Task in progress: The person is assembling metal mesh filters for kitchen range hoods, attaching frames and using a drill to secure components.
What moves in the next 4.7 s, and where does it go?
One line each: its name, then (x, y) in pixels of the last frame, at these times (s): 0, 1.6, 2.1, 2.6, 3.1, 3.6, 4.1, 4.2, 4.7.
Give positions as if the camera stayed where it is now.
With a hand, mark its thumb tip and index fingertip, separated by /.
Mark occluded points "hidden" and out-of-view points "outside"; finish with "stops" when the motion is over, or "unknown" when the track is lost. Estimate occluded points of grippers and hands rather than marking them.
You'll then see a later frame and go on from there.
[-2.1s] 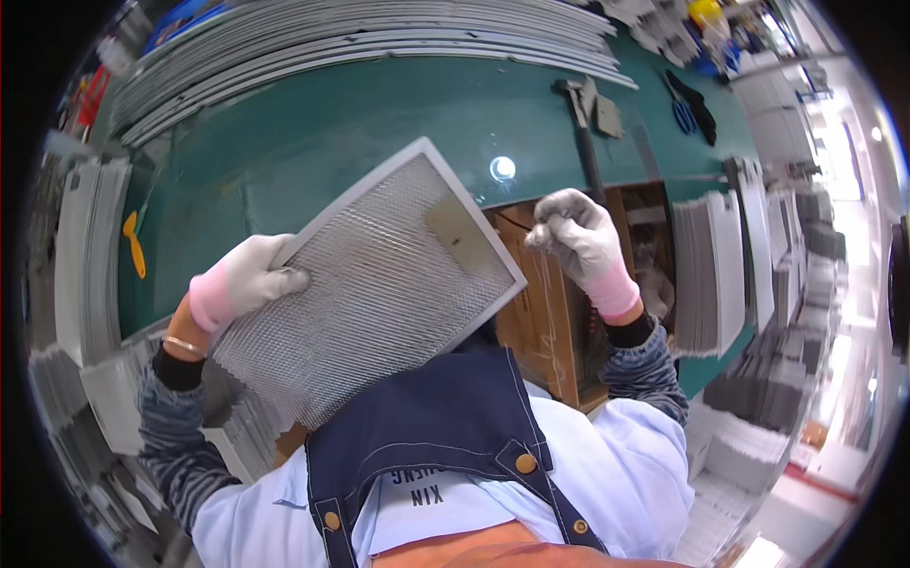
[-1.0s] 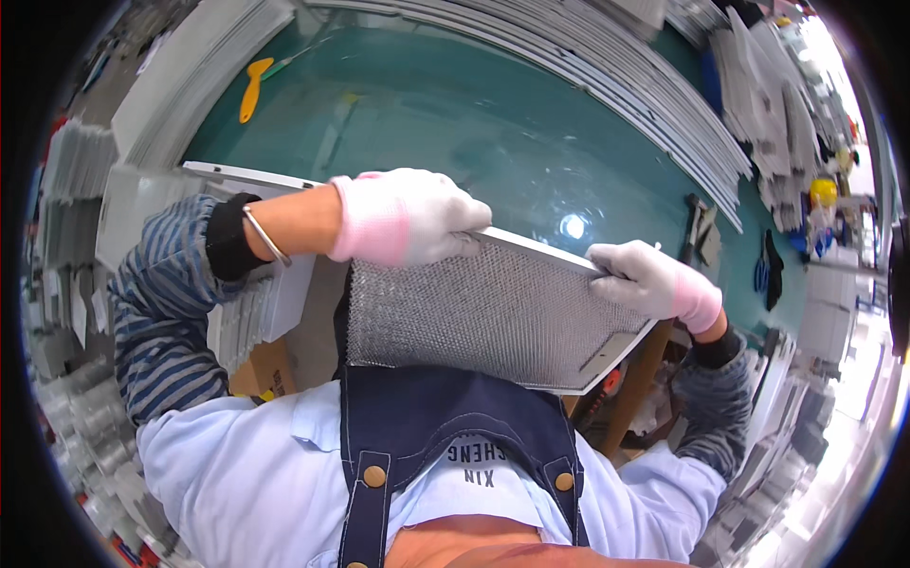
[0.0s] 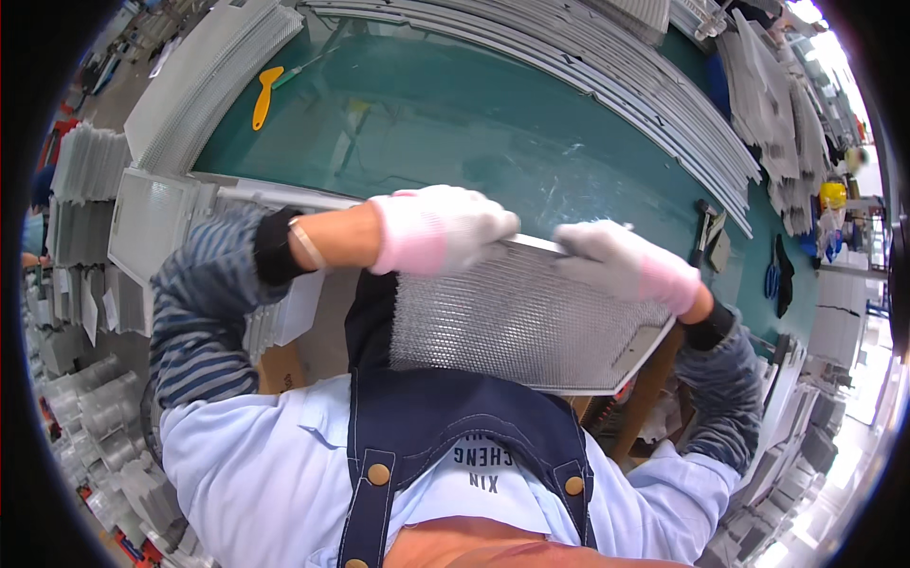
aluminium-framed mesh filter: (512, 315) (492, 219) (659, 112) (466, 235) (498, 251) (504, 267) (511, 252) (553, 250) (586, 172)
left hand: (497, 252)/(492, 233) (337, 147)/(377, 119) (654, 72)/(600, 25) (415, 106)/(396, 15) (547, 182)/(579, 151) (591, 208)/(581, 189) (490, 151)/(531, 142) (400, 225)/(422, 196) (425, 178)/(438, 190)
right hand: (564, 271)/(565, 259) (527, 276)/(511, 243) (650, 185)/(646, 152) (584, 160)/(569, 143) (593, 206)/(625, 154) (633, 225)/(689, 197) (682, 198)/(659, 178) (698, 239)/(685, 208) (813, 255)/(813, 213)

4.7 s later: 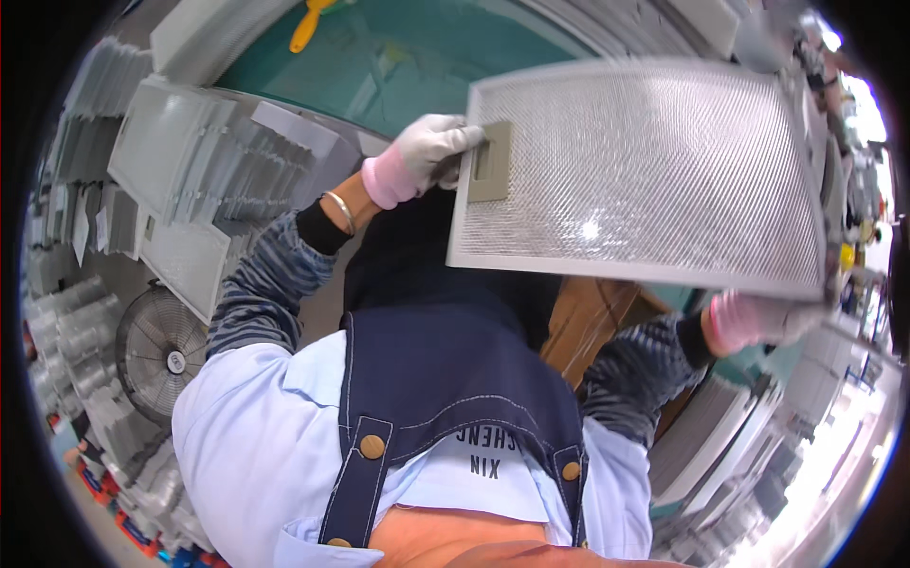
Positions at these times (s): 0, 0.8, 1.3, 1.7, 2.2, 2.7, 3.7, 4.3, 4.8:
aluminium-framed mesh filter: (647, 170) (571, 47) (544, 13) (457, 38) outside (353, 83) (572, 27) (575, 21) (570, 15)
black-handled hammer: (716, 276) (716, 276) (716, 276) (716, 276) (716, 276) (716, 276) (707, 258) (772, 193) (756, 194)
left hand: (477, 134)/(484, 149) (687, 212)/(703, 156) (640, 178)/(665, 127) (179, 1)/outside unknown
right hand: (825, 308)/(833, 272) (706, 218)/(702, 213) (708, 251)/(715, 254) (706, 256)/(724, 260) (706, 256)/(720, 260) (696, 224)/(710, 216) (705, 256)/(712, 258) (748, 180)/(745, 150) (737, 193)/(737, 143)

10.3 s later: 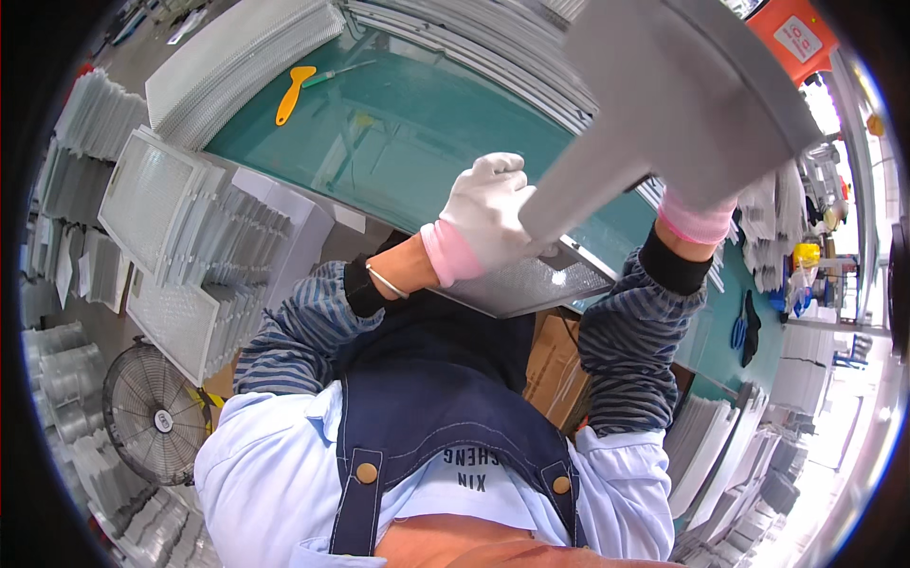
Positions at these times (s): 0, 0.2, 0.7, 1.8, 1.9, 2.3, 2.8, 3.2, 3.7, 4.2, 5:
aluminium-framed mesh filter: (523, 281) (513, 285) (522, 276) (539, 277) (548, 277) (550, 270) (550, 266) (539, 272) (540, 276) stops
power screwdriver with grey screw feeder: (690, 106) (705, 163) (581, 85) hidden hidden hidden hidden hidden (767, 79) stops
orange and black corded drill: (590, 435) (590, 435) (590, 435) (590, 435) (590, 435) (590, 435) (590, 435) (601, 439) (779, 294) (691, 134) (690, 154)
left hand: (546, 236)/(552, 219) (540, 225)/(541, 222) (538, 251)/(557, 214) (542, 243)/(566, 203) (543, 241)/(567, 204) (534, 211)/(550, 168) (531, 223)/(557, 180) (544, 223)/(550, 180) (558, 235)/(570, 190) (555, 240)/(561, 212) (547, 253)/(565, 179)
right hand: (751, 87)/(717, 48) (704, 86)/(686, 56) (727, 81)/(683, 54) unknown

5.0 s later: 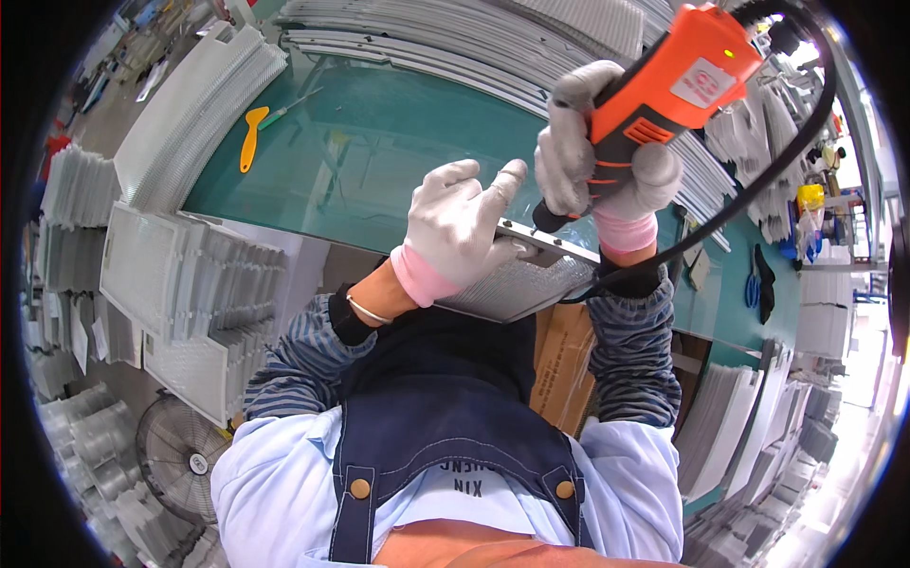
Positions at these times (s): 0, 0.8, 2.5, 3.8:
aluminium-framed mesh filter: (515, 280) (499, 176) (141, 266) hidden
orange and black corded drill: (647, 114) (661, 430) hidden hidden
left hand: (521, 248)/(520, 170) (347, 136)/(355, 117) (143, 353)/(134, 344) (267, 47)/(257, 24)
right hand: (668, 158)/(548, 82) (649, 430)/(660, 431) (460, 179)/(438, 167) (644, 42)/(646, 33)

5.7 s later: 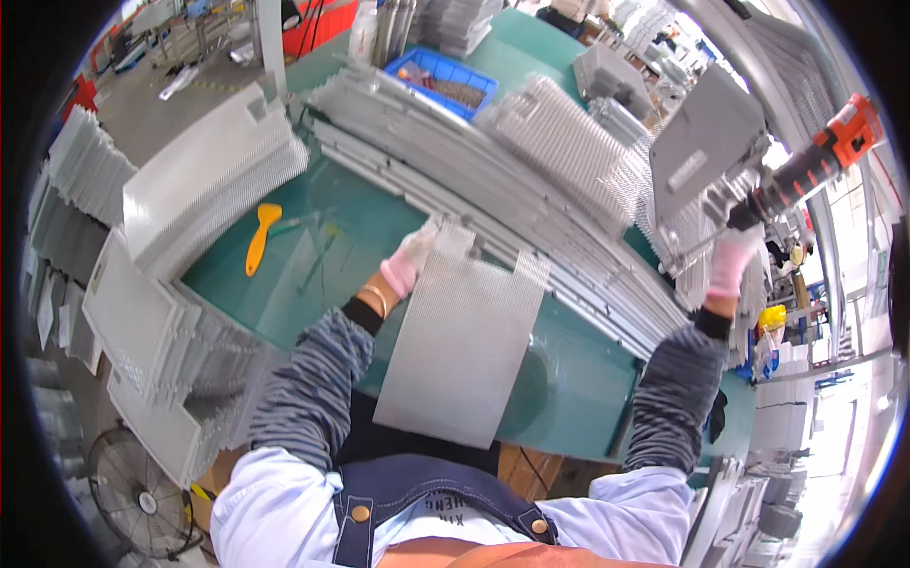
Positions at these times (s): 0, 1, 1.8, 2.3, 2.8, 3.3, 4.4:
notched metal mesh sheet: (459, 341) (478, 377) (449, 358) (447, 351) (447, 349) (446, 347) (474, 362)
thin metal mesh sheet: hidden hidden (668, 545) (670, 546) (689, 551) (665, 548) (672, 506)
left hand: (450, 211)/(475, 219) (450, 245)/(470, 239) (449, 230)/(471, 238) (450, 228)/(473, 235) (450, 230)/(471, 233) (446, 224)/(468, 232) (475, 242)/(490, 245)
right hand: (743, 217)/(748, 202) (524, 408)/(528, 382) (679, 552)/(688, 548) (639, 544)/(661, 542) outside (630, 557)/(654, 557) (709, 555)/(719, 544)

